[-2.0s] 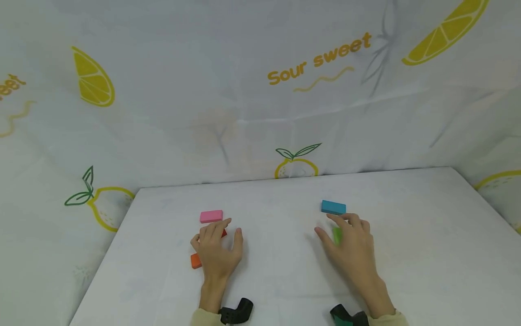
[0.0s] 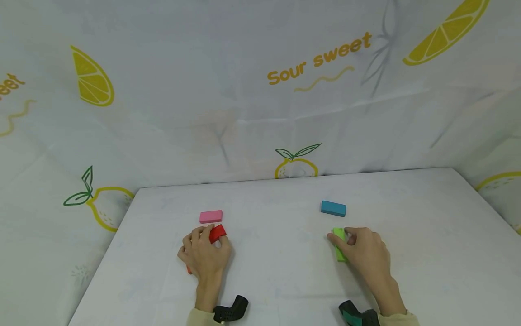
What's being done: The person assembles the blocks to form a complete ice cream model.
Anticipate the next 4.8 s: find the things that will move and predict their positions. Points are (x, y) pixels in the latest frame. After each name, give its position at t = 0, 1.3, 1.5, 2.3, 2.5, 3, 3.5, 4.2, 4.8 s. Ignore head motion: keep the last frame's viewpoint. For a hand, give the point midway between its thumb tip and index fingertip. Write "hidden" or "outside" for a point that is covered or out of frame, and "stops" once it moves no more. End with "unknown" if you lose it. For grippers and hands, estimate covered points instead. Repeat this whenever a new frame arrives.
lime green block: (340, 244) (310, 251) (299, 256) (287, 261) stops
red block: (215, 235) (218, 233) (219, 232) (219, 234) (220, 234) (224, 232) (228, 231) (236, 227) (242, 227)
left hand: (221, 232) (225, 232) (225, 232) (225, 232) (226, 232) (227, 231) (232, 231) (238, 228) (245, 227)
right hand: (343, 239) (311, 244) (300, 249) (288, 254) stops

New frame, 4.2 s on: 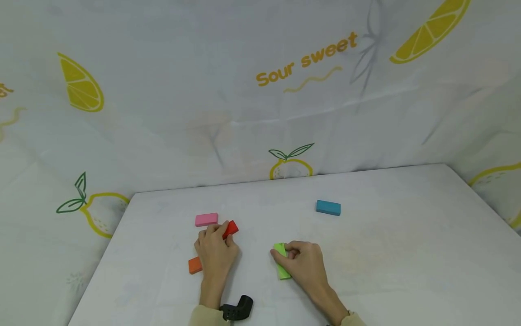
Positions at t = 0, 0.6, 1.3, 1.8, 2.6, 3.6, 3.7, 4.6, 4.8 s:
red block: (229, 229) (234, 228) (252, 226) (255, 226) (258, 228) stops
left hand: (233, 230) (240, 229) (257, 228) (261, 227) stops

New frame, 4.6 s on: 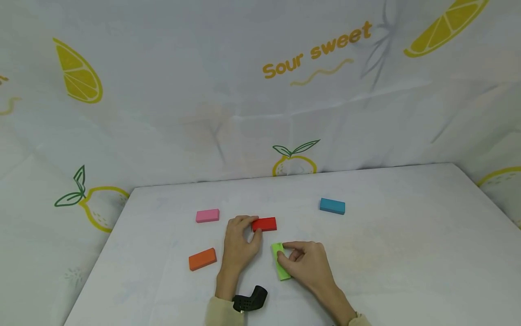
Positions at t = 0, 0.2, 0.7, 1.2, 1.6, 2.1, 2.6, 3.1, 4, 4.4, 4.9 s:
red block: (265, 224) (265, 225) (266, 224) (267, 225) (268, 224) (269, 225) (270, 224) (272, 226) (274, 228) (275, 229) (276, 233)
left hand: (265, 224) (265, 224) (266, 225) (268, 225) (269, 225) (270, 225) (271, 225) (273, 226) (275, 228) (276, 230) (275, 234)

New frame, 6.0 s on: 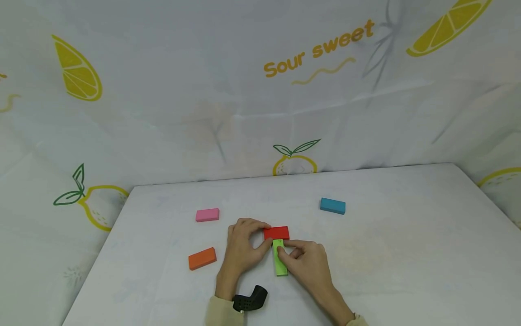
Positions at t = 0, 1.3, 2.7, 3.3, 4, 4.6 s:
right hand: (287, 248) (286, 249) (286, 248) (286, 249) (325, 219) (338, 204)

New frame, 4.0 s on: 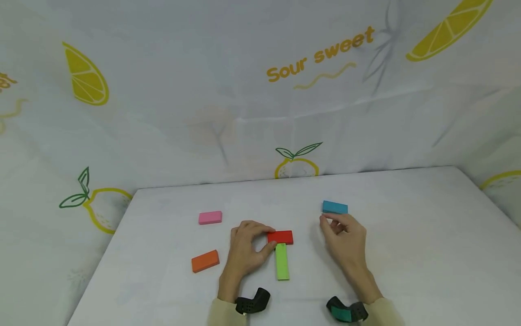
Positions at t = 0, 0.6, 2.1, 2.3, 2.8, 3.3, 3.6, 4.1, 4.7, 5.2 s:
blue block: (335, 207) (335, 207) (332, 211) (329, 213) (320, 217) (312, 222) (307, 225) (303, 226) (297, 227) (297, 227)
right hand: (328, 221) (340, 206) (338, 212) (335, 214) (325, 219) (316, 224) (310, 227) (306, 229) (301, 230) (312, 228)

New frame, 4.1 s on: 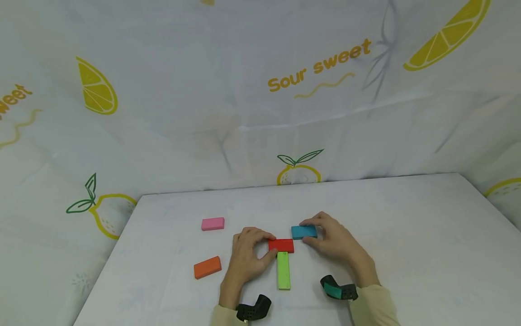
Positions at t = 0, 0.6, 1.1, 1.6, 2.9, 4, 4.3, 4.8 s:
blue block: (304, 232) (298, 233) (298, 233) (293, 233) (285, 233) stops
right hand: (308, 235) (303, 236) (313, 234) (308, 236) (300, 235) stops

